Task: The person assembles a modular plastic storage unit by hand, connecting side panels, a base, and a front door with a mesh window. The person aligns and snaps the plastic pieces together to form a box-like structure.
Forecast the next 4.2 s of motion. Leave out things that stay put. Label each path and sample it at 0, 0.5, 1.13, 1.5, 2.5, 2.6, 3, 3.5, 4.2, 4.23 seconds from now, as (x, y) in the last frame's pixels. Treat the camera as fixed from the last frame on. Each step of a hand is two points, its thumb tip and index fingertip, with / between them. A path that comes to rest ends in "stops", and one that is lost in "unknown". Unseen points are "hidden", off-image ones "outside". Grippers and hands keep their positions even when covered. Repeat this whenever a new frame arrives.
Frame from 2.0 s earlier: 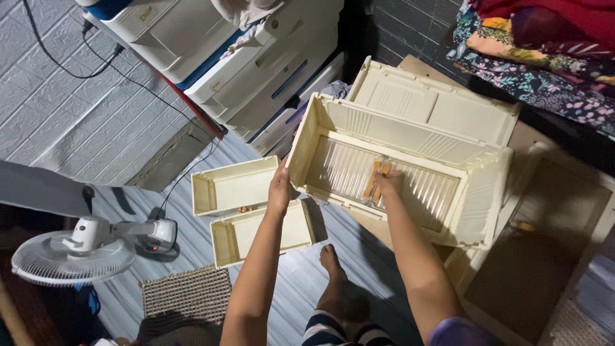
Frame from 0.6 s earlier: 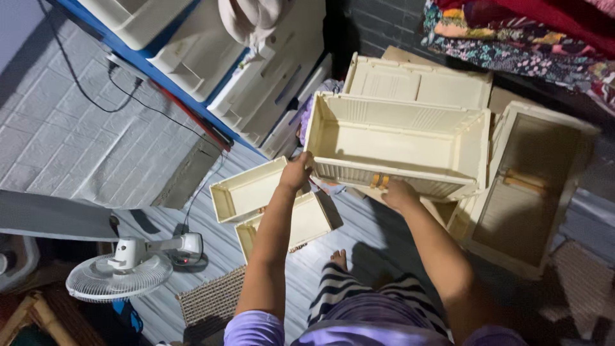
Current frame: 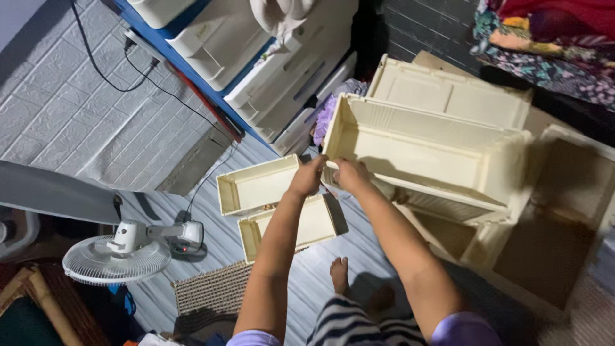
large cream plastic storage box: (425, 159) (424, 155) (425, 154) (426, 155) (425, 156) (423, 156) (432, 167) (435, 166) (427, 152) (428, 152)
clear door panel with orange handles: (413, 195) (413, 192) (409, 193) (409, 195) (406, 195) (404, 197) (416, 209) (427, 214) (408, 195) (410, 194)
left hand: (322, 169)/(327, 158) (323, 169)/(321, 148) (320, 168)/(322, 162) (316, 169)/(323, 158) (314, 170)/(324, 151) (315, 167)/(313, 142) (324, 191)/(322, 175) (321, 184)/(325, 173) (362, 202)/(373, 197) (368, 202)/(378, 197)
right hand: (335, 175)/(333, 161) (335, 170)/(330, 164) (334, 172)/(329, 166) (322, 173)/(326, 163) (329, 176)/(338, 164) (330, 177)/(337, 167) (335, 185)/(332, 181) (337, 184)/(329, 180) (437, 200)/(432, 183) (443, 200)/(438, 183)

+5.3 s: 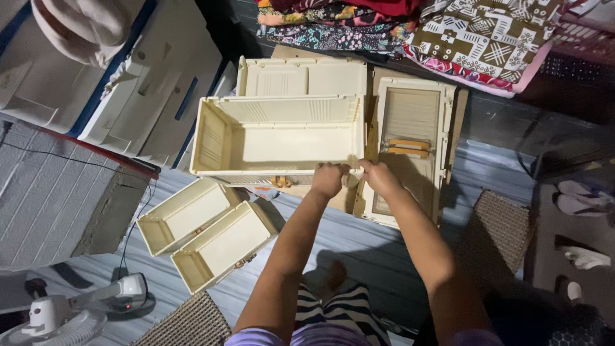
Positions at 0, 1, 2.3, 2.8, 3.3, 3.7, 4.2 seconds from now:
large cream plastic storage box: (281, 139) (267, 143) (264, 143) (264, 143) (264, 144) stops
clear door panel with orange handles: (279, 179) (264, 182) (259, 184) stops
left hand: (339, 174)/(349, 170) (329, 185)/(339, 181) (325, 189)/(338, 186) (320, 194)/(334, 190) (319, 205)/(332, 201) (319, 208)/(334, 196) (306, 202)/(313, 182)
right hand: (361, 175)/(358, 162) (346, 193)/(353, 166) (345, 198)/(344, 196) (349, 203)/(348, 201) (342, 208)/(343, 207) (341, 204)/(344, 197) (342, 207)/(350, 187)

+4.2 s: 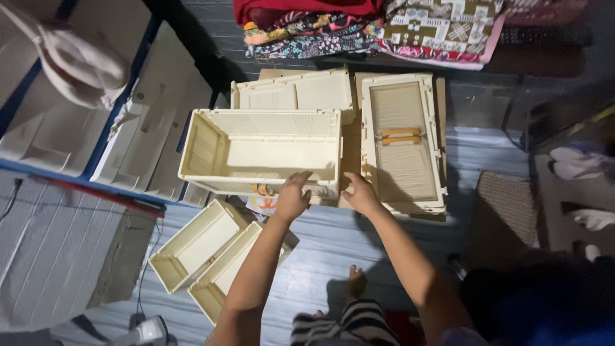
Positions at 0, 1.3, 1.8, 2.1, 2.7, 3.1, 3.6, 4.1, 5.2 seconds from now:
large cream plastic storage box: (263, 152) (271, 139) stops
clear door panel with orange handles: (259, 188) (269, 179) stops
clear door panel with orange handles: (401, 138) (400, 135) (407, 131) (408, 127) (402, 134) (390, 125) (396, 122) (399, 136) (412, 139)
long cream plastic base panel: (292, 93) (292, 93) (292, 93) (292, 93) (292, 93) (292, 93) (292, 93) (292, 93) (304, 95)
left hand: (308, 192)/(311, 172) (361, 202)/(362, 191) (376, 187)/(367, 178) (381, 181)/(375, 176) (376, 188)/(376, 186) (367, 187)/(362, 181) (374, 181)/(368, 176) (347, 169)/(343, 160) (359, 118)/(345, 89)
right hand: (342, 193)/(347, 173) (422, 182)/(426, 170) (431, 171)/(432, 161) (430, 164)/(432, 159) (429, 161)/(425, 163) (439, 150)/(440, 151) (424, 131)/(421, 132) (426, 140)/(427, 133) (352, 90)/(355, 79)

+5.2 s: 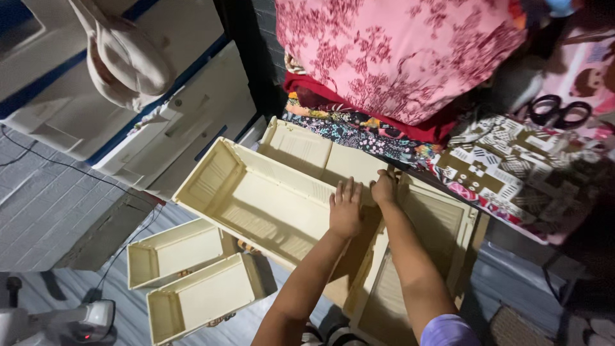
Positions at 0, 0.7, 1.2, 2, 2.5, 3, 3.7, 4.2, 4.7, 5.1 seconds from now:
long cream plastic base panel: (329, 157) (320, 154) (339, 158) (327, 157) (283, 180) (276, 197) (279, 199) (281, 201) (266, 209) (278, 203)
small ribbed cream side panel: (299, 146) (299, 146) (313, 145) (294, 135) (242, 167) (240, 177) (245, 182) (250, 182) (238, 191) (254, 187)
left hand: (361, 218)/(357, 184) (347, 214)/(346, 183) (349, 226)/(351, 194) (311, 227)/(295, 207) (225, 225)/(218, 206) (197, 234)/(192, 213) (193, 222)/(188, 198) (198, 205)/(188, 188) (208, 223)/(188, 196) (210, 205)/(199, 184)
right hand: (370, 179)/(378, 169) (370, 176)/(373, 173) (401, 166)/(403, 161) (393, 206)/(398, 194) (343, 237)/(346, 222) (331, 257)/(333, 242) (332, 259)/(339, 244) (339, 257)/(363, 235) (327, 247)/(346, 224) (290, 226)/(299, 211)

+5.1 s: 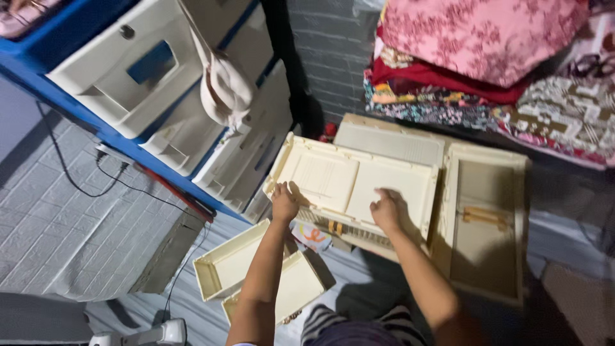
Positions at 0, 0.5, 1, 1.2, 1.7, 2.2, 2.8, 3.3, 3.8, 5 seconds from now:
long cream plastic base panel: (354, 187) (351, 187) (340, 188) stops
small ribbed cream side panel: (322, 180) (321, 180) (301, 172) (298, 173) stops
left hand: (296, 196)/(284, 180) (288, 180)/(276, 176) (294, 208)/(282, 197) (300, 206)/(272, 195) (302, 203)/(267, 194) (305, 206)/(270, 200) (284, 190)/(263, 176) (281, 182)/(254, 174) (281, 183)/(252, 182) (281, 187)/(255, 191)
right hand: (372, 203)/(375, 191) (347, 191)/(350, 192) (326, 147)/(322, 137) (318, 141)/(311, 131) (317, 144)/(309, 135) (309, 153)/(304, 138) (305, 154)/(298, 138) (296, 157)/(288, 139) (291, 160)/(284, 139) (291, 154)/(288, 134)

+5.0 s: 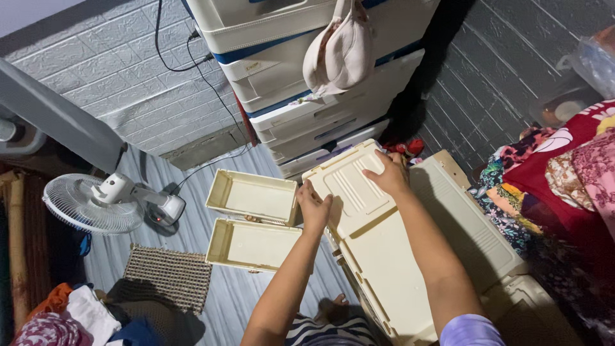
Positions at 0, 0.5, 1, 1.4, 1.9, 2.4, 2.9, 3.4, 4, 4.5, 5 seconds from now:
clear door panel with orange handles: (533, 319) (533, 319) (533, 319) (533, 319) (533, 319) (533, 319) outside outside outside outside outside
small ribbed cream side panel: (354, 188) (355, 189) (354, 190) (351, 188) (358, 182) (358, 173) stops
left hand: (331, 197)/(306, 182) (332, 192)/(318, 168) (325, 186)/(308, 168) (324, 189)/(305, 170) (360, 220)/(353, 191) (399, 286)/(407, 256) outside outside/(430, 337) outside/(428, 345) outside outside
right hand: (364, 174)/(376, 151) (365, 173)/(376, 151) (362, 173)/(375, 150) (360, 173)/(371, 147) (413, 194)/(429, 180) (457, 263)/(473, 255) (500, 332)/(512, 323) outside outside outside outside

